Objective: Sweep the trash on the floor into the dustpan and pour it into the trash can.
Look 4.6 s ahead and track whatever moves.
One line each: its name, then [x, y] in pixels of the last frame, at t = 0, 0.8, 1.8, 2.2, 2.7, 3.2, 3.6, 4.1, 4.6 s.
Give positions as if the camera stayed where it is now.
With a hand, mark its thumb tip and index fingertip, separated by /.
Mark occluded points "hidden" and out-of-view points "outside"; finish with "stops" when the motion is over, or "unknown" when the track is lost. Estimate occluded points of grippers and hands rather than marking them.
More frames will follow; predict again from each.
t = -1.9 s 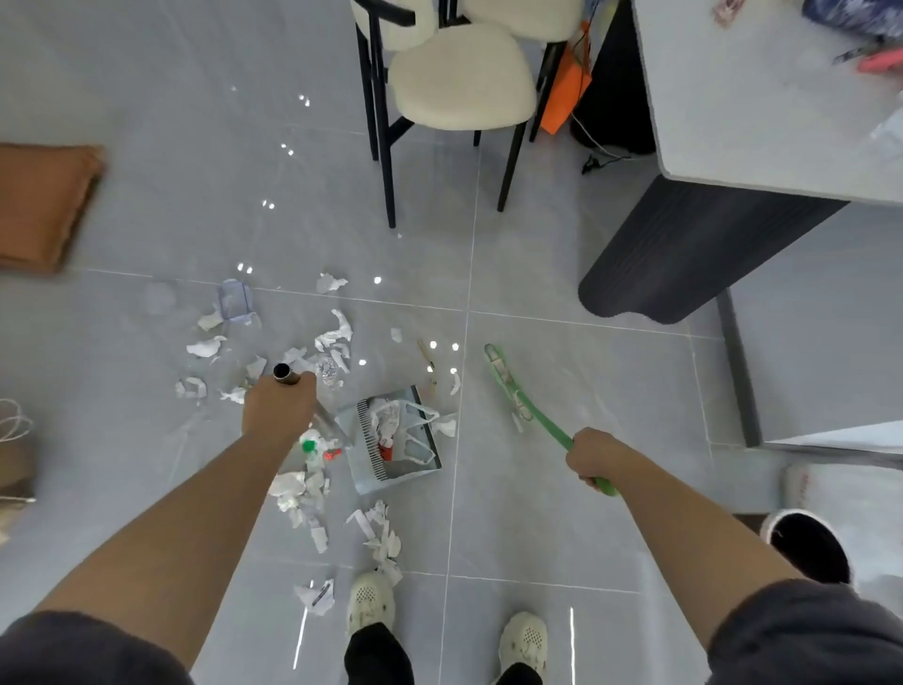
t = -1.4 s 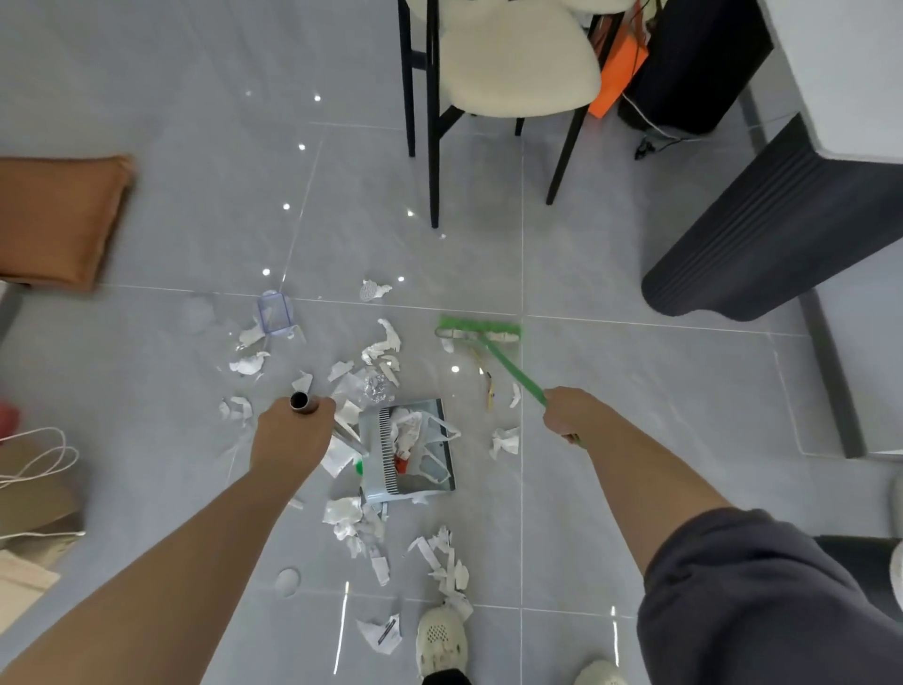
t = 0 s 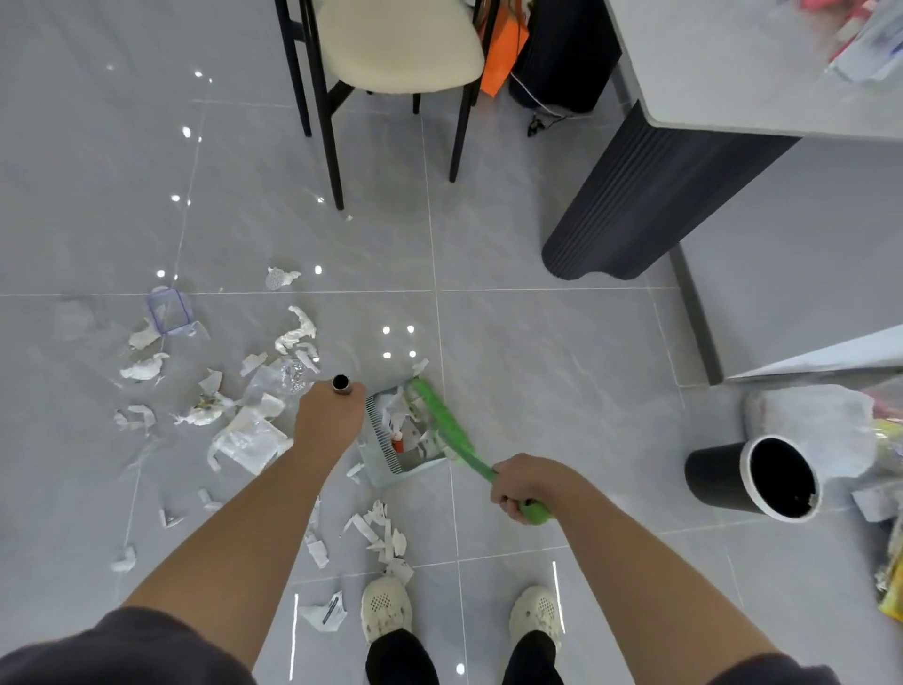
gray-blue long-handled dustpan: [401, 432] [320, 419] [248, 273] [231, 263] [200, 365] [210, 444] [216, 427] [209, 440] [194, 456]
green broom: [460, 443] [440, 385] [339, 190] [326, 205] [363, 332] [404, 397] [454, 377] [407, 388] [297, 455]
yellow-brown peel strip: [440, 423] [358, 424] [294, 311] [282, 303] [261, 383] [271, 445] [273, 430] [259, 453] [255, 479]
left hand: [350, 392]/[344, 410] [243, 383]/[243, 407] [184, 268]/[178, 281] [173, 258]/[173, 270] [123, 335]/[120, 358] [131, 392]/[127, 423] [132, 376]/[134, 404] [145, 377]/[144, 401] [146, 396]/[145, 424]
right hand: [501, 502]/[489, 495] [500, 400]/[493, 400] [386, 217]/[381, 226] [370, 216]/[369, 223] [429, 339]/[425, 345] [478, 413]/[458, 409] [546, 385]/[521, 377] [444, 426]/[445, 430] [355, 489]/[340, 475]

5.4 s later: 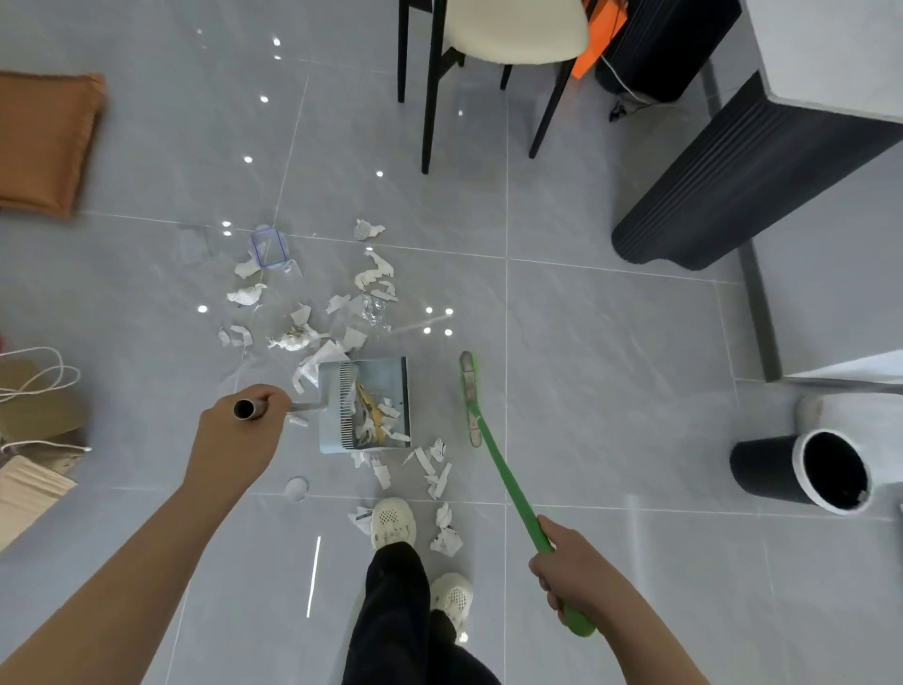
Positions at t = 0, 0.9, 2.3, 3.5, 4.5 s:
gray-blue long-handled dustpan: [361, 405] [212, 555] [649, 553] outside outside
green broom: [502, 469] [376, 605] [765, 654] outside outside
yellow-brown peel strip: [370, 410] [216, 563] hidden hidden hidden
bunch of torn white paper strips: [430, 469] [362, 527] [655, 578] outside hidden
left hand: [275, 397]/[288, 412] [127, 543]/[128, 566] [582, 460]/[573, 473] outside outside
right hand: [545, 561]/[527, 523] outside outside outside outside

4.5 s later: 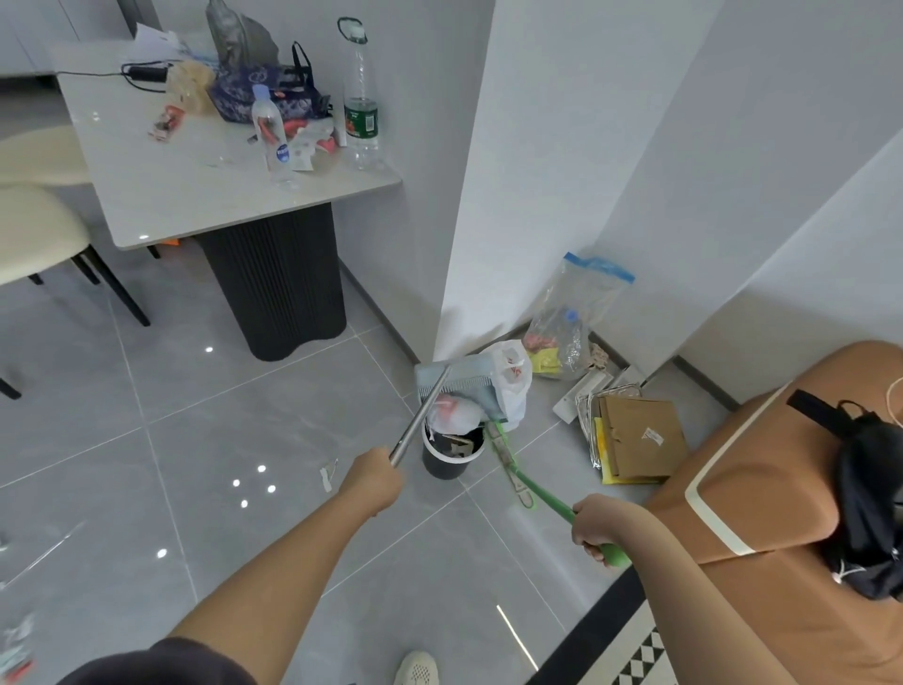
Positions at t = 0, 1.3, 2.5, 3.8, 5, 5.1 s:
gray-blue long-handled dustpan: [454, 393] [339, 426] [125, 506] outside outside outside
green broom: [533, 487] [454, 439] [306, 412] outside outside outside
left hand: [385, 470]/[394, 472] [278, 429]/[279, 429] [88, 517]/[91, 529] outside outside outside
right hand: [591, 538]/[577, 528] [498, 477]/[488, 467] [342, 436]/[328, 426] [31, 562]/[36, 572] outside outside

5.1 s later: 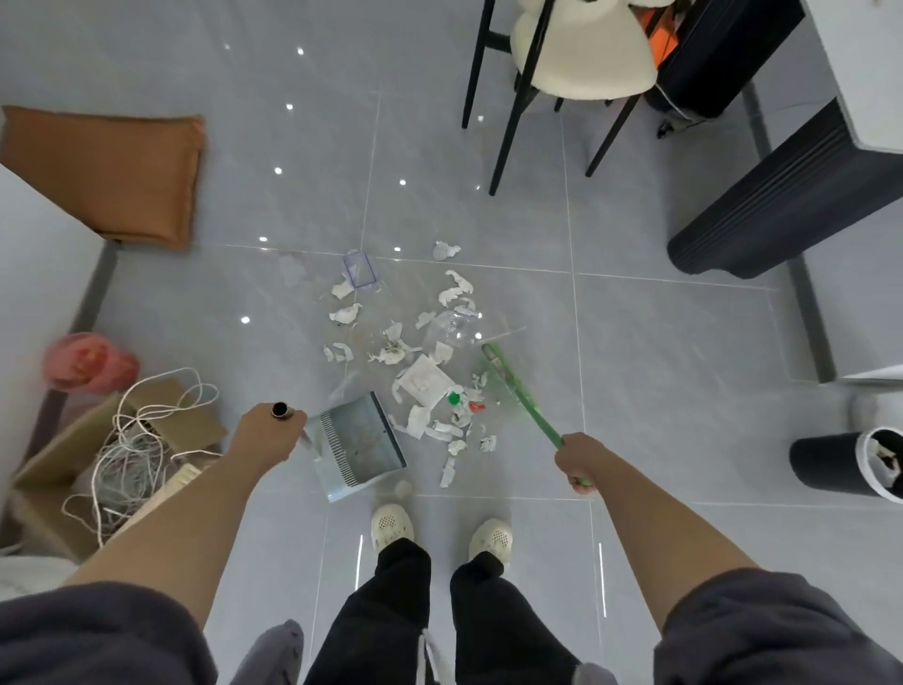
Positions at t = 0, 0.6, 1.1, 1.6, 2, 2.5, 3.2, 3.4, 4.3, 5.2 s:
gray-blue long-handled dustpan: [356, 446] [345, 410] [388, 407] [387, 413] [404, 424] [418, 465] [313, 563] [289, 575] [301, 561] [197, 598]
green broom: [528, 404] [495, 410] [437, 410] [426, 437] [449, 439] [499, 469] [526, 520] [500, 528] [382, 575] [368, 512]
small red wrapper: [477, 407] [477, 407] [460, 408] [432, 411] [391, 415] [402, 455] [301, 546] [274, 562] hidden hidden
square white paper sheet: [426, 381] [426, 381] [403, 363] [413, 367] stops
left hand: [295, 419]/[296, 437] [312, 403]/[303, 414] [360, 407]/[352, 412] [360, 411]/[352, 418] [361, 402]/[360, 414] [373, 472]/[374, 472] [260, 543]/[265, 552] [252, 565]/[240, 586] [254, 566]/[251, 576] [148, 567]/[152, 589]
right hand: [573, 460]/[562, 461] [508, 463]/[503, 463] [467, 471]/[458, 466] [471, 478]/[454, 468] [509, 483]/[490, 461] [564, 518]/[543, 490] [571, 575]/[559, 575] [534, 583]/[527, 589] [449, 606]/[428, 577] [411, 553]/[405, 557]

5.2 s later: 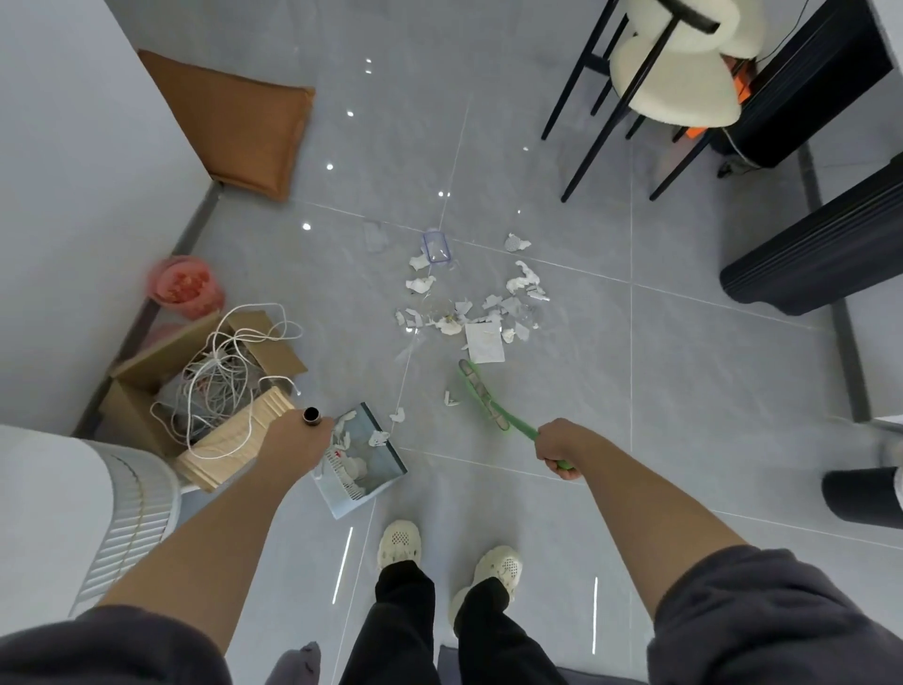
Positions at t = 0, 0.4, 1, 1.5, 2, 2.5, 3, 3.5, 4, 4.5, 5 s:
gray-blue long-handled dustpan: [356, 460] [357, 450] [419, 416] [626, 385] outside outside outside outside outside outside outside
green broom: [506, 415] [454, 415] [481, 434] [708, 429] outside outside outside outside outside outside outside
left hand: [320, 423]/[317, 445] [327, 427]/[326, 447] [384, 394]/[385, 411] [615, 316]/[606, 333] [884, 334]/[881, 347] outside outside outside outside outside outside
right hand: [548, 453]/[538, 458] [489, 465]/[484, 476] [557, 464]/[535, 457] [811, 537]/[761, 501] outside outside outside outside outside outside outside

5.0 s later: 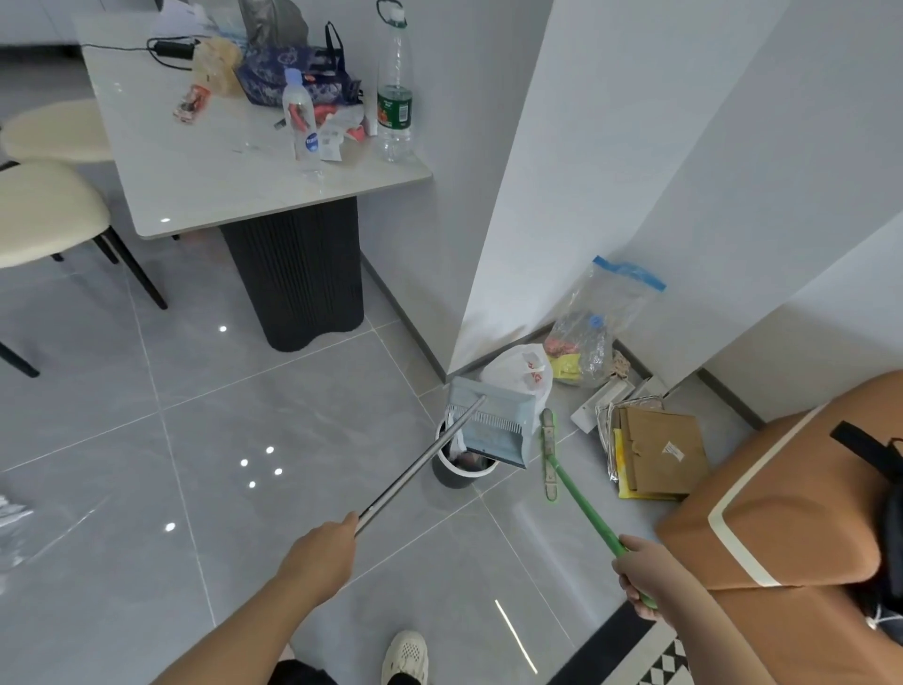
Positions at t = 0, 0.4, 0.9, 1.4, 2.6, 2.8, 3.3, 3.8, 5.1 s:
gray-blue long-handled dustpan: [487, 419] [491, 413] [462, 399] [66, 507] outside outside outside outside outside
green broom: [581, 501] [575, 493] [553, 453] [307, 416] outside outside outside outside outside
left hand: [340, 541]/[350, 528] [335, 547]/[342, 526] [326, 523]/[348, 498] [13, 447]/[58, 454] outside outside outside outside outside
right hand: [626, 574]/[611, 543] [620, 562]/[602, 533] [591, 521]/[579, 494] [363, 468]/[342, 465] outside outside outside outside outside

